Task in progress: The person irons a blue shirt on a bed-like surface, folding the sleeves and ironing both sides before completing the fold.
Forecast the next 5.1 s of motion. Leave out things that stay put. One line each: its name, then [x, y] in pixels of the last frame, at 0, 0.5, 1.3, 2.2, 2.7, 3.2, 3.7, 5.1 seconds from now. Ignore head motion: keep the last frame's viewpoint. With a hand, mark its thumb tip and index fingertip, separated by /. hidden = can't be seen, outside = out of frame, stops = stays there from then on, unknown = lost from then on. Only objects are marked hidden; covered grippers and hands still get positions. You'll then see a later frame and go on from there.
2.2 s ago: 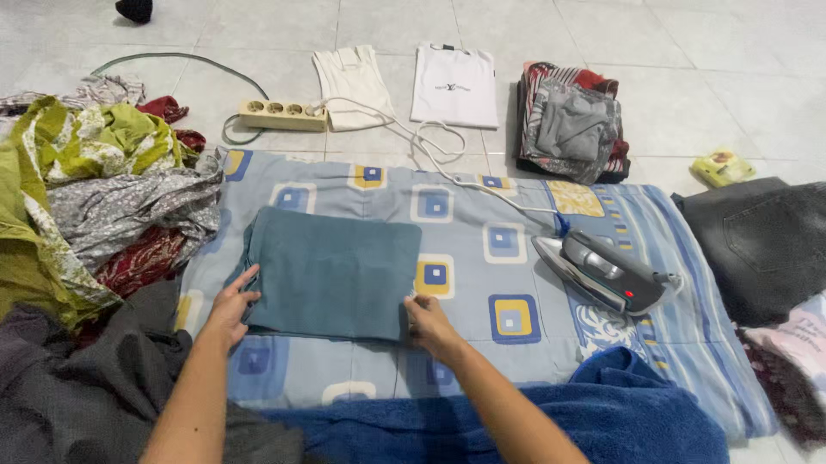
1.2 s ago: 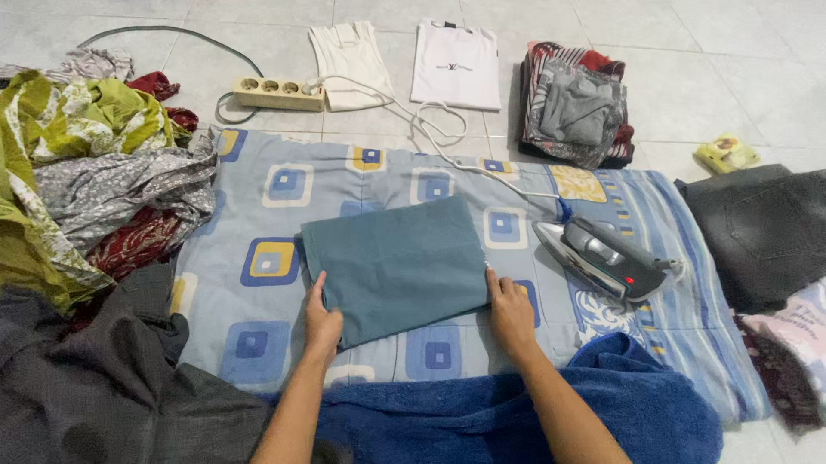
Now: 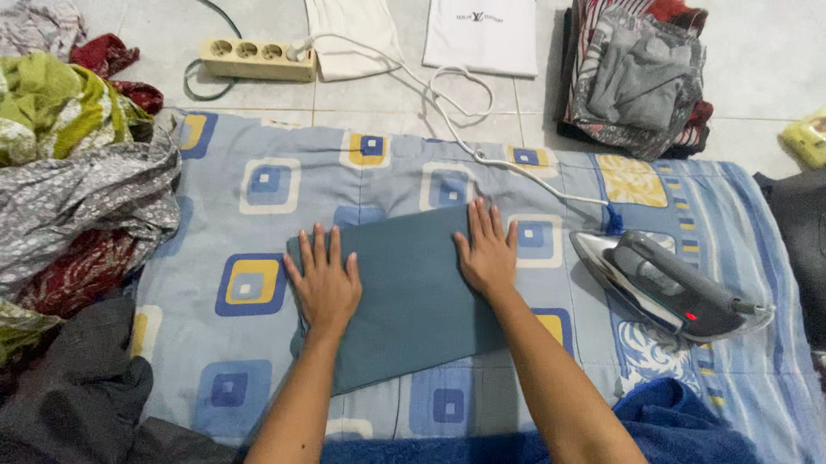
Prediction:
gray electric iron: [661, 286] [671, 284] [392, 331] [477, 314] [500, 321] [454, 235] [491, 245] [310, 290]
left hand: [353, 256]/[334, 227] [339, 318]/[291, 275] [281, 335]/[277, 313] [368, 309]/[345, 276] [346, 312]/[325, 278] [345, 250]/[324, 222] [323, 227]/[305, 221] [248, 286]/[269, 274]
right hand: [457, 234]/[474, 201] [662, 274]/[673, 237] [383, 324]/[375, 293] [472, 321]/[480, 301] [500, 306]/[498, 280] [450, 207]/[457, 203] [503, 217]/[516, 211] [321, 240]/[347, 233]

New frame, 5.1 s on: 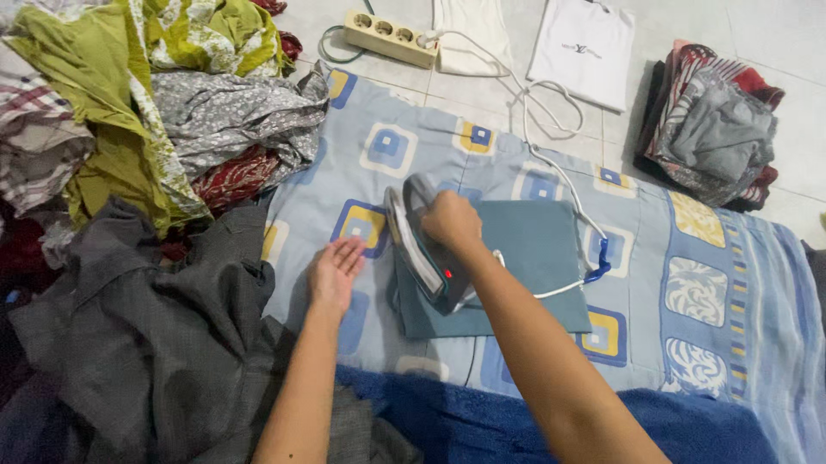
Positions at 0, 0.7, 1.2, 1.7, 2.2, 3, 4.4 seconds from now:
blue folded T-shirt: [510, 258] [510, 258] [510, 258] [505, 258] [531, 174] [481, 233] [486, 231]
gray electric iron: [430, 245] [575, 274] [645, 279] [667, 284] [667, 284] [667, 284] [447, 259]
left hand: [331, 244]/[348, 238] [445, 267]/[431, 236] [448, 271]/[434, 238] [462, 280]/[435, 255] [393, 116]/[441, 131] [411, 297]/[403, 285] [359, 296]/[364, 297]
right hand: [422, 212]/[439, 211] [579, 247]/[589, 244] [635, 245]/[649, 228] [552, 235]/[552, 231] [512, 268]/[494, 250] [528, 294]/[530, 294] [431, 216]/[450, 211]

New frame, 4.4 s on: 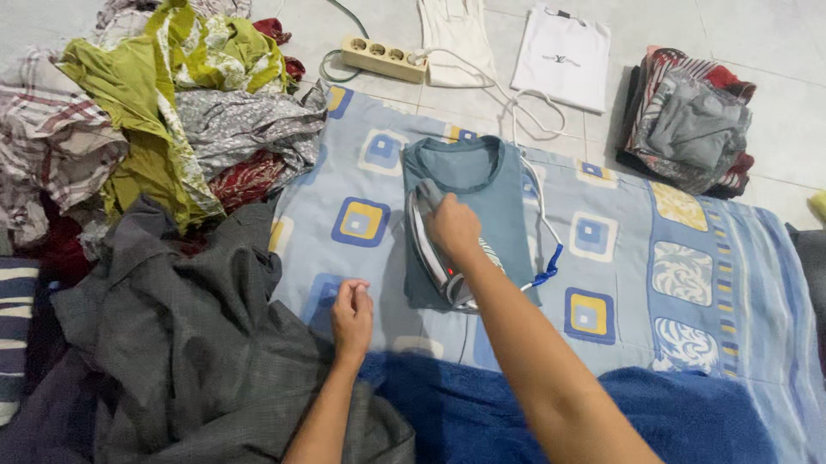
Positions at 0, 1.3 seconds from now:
gray electric iron: [441, 245] [508, 247]
left hand: [362, 287]/[367, 289] [427, 260]/[414, 232]
right hand: [430, 213]/[448, 208] [509, 230]/[517, 226]

